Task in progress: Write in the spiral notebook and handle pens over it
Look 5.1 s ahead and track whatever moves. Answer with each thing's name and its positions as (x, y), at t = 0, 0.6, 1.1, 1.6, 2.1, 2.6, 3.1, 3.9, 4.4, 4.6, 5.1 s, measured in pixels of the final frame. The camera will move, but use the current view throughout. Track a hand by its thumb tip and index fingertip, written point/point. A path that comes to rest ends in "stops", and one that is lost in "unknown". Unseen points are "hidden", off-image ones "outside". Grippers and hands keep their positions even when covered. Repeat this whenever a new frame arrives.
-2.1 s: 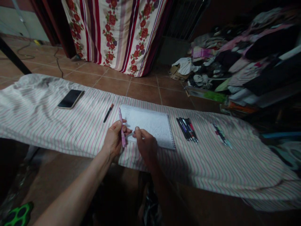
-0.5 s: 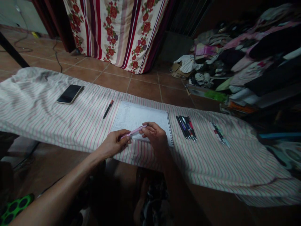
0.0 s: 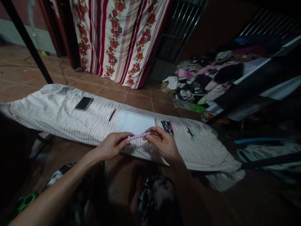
pink pen: (134, 137) outside outside outside outside outside outside outside outside outside outside
left hand: (131, 142)/(136, 137) outside outside outside outside outside outside outside outside outside outside
right hand: (145, 136)/(146, 134) outside outside outside outside outside outside outside outside outside outside

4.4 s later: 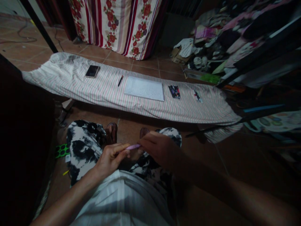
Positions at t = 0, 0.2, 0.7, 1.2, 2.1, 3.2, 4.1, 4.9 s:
pink pen: (131, 148) (132, 151) (134, 158) (130, 148) (134, 159) (133, 147) (133, 145) (135, 141)
left hand: (129, 150)/(133, 152) (131, 154)/(134, 156) (131, 161)/(138, 156) (132, 150)/(135, 153) (132, 162)/(140, 157) (133, 153)/(140, 147) (134, 148)/(135, 150) (135, 145)/(139, 146)
right hand: (143, 147)/(140, 147) (145, 152)/(143, 153) (142, 153)/(149, 169) (143, 148)/(140, 147) (139, 156)/(148, 172) (147, 140)/(142, 138) (141, 135)/(140, 136) (140, 131)/(140, 132)

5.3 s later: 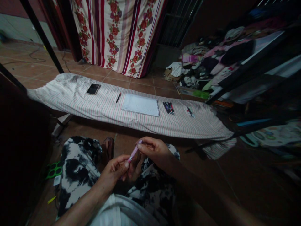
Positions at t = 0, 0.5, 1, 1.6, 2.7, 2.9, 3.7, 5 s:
pink pen: (131, 158) (132, 156) (132, 156) (133, 155) (132, 156) (132, 156) (133, 156) (137, 155)
left hand: (133, 161)/(136, 161) (134, 159)/(137, 158) (134, 160)/(136, 158) (135, 160)/(137, 155) (136, 159)/(137, 156) (135, 159)/(136, 156) (132, 157)/(133, 155) (125, 156)/(124, 149)
right hand: (137, 146)/(136, 146) (138, 143)/(137, 142) (139, 142)/(137, 140) (139, 142)/(137, 139) (139, 143)/(136, 140) (139, 143)/(136, 140) (142, 150)/(141, 146) (144, 157)/(144, 158)

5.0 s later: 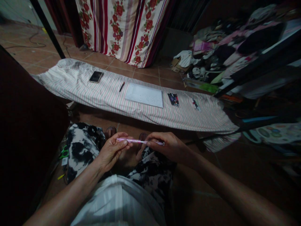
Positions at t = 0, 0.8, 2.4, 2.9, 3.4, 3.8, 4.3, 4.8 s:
pink pen: (140, 141) (139, 146) (135, 149) (136, 165) (136, 164) (137, 159) (137, 159) (138, 151)
left hand: (129, 142)/(127, 136) (132, 144)/(129, 140) (128, 150)/(132, 148) (128, 167)/(126, 169) (129, 166)/(127, 167) (132, 163)/(134, 163) (132, 161)/(136, 162) (131, 154)/(134, 144)
right hand: (147, 143)/(146, 144) (145, 148)/(143, 152) (142, 151)/(141, 158) (141, 166)/(141, 170) (143, 165)/(143, 169) (144, 162)/(142, 160) (145, 162)/(141, 162) unknown

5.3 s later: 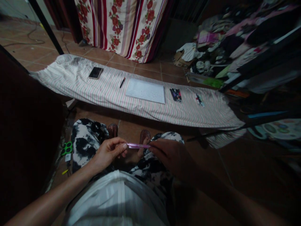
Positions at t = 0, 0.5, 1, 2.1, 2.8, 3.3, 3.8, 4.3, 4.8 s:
pink pen: (142, 146) (143, 146) (140, 149) (140, 152) (139, 153) (142, 148) (139, 145) (144, 143) (146, 145)
left hand: (129, 144)/(128, 148) (128, 144)/(128, 149) (133, 150)/(136, 146) (132, 154)/(134, 154) (134, 157)/(135, 158) (136, 152)/(139, 150) (139, 150)/(141, 148) (139, 149)/(140, 155) (141, 150)/(141, 160)
right hand: (152, 148)/(151, 151) (152, 148)/(150, 150) (150, 149)/(148, 150) (146, 154)/(141, 148) (142, 155)/(140, 149) (143, 150)/(146, 141) (145, 142)/(143, 136) (147, 141)/(145, 140) (147, 143)/(146, 143)

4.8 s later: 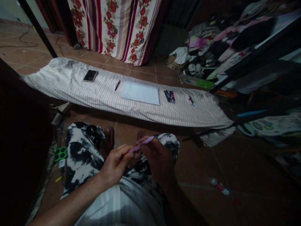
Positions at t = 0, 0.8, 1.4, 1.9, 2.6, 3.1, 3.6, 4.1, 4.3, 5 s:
pink pen: (139, 146) (139, 147) (137, 142) (139, 134) (144, 141) (141, 138) (139, 135) (147, 137) (145, 137) (143, 135)
left hand: (134, 152)/(135, 161) (136, 153)/(137, 161) (132, 150)/(135, 153) (131, 142)/(136, 140) (136, 150)/(143, 139) (132, 144)/(138, 145) (132, 141)/(138, 141) (137, 143)/(144, 138) (134, 145)/(145, 140) (130, 145)/(140, 140)
right hand: (140, 144)/(139, 144) (139, 146)/(137, 147) (135, 142)/(133, 143) (136, 134)/(135, 136) (145, 139)/(141, 140) (140, 137)/(137, 137) unknown

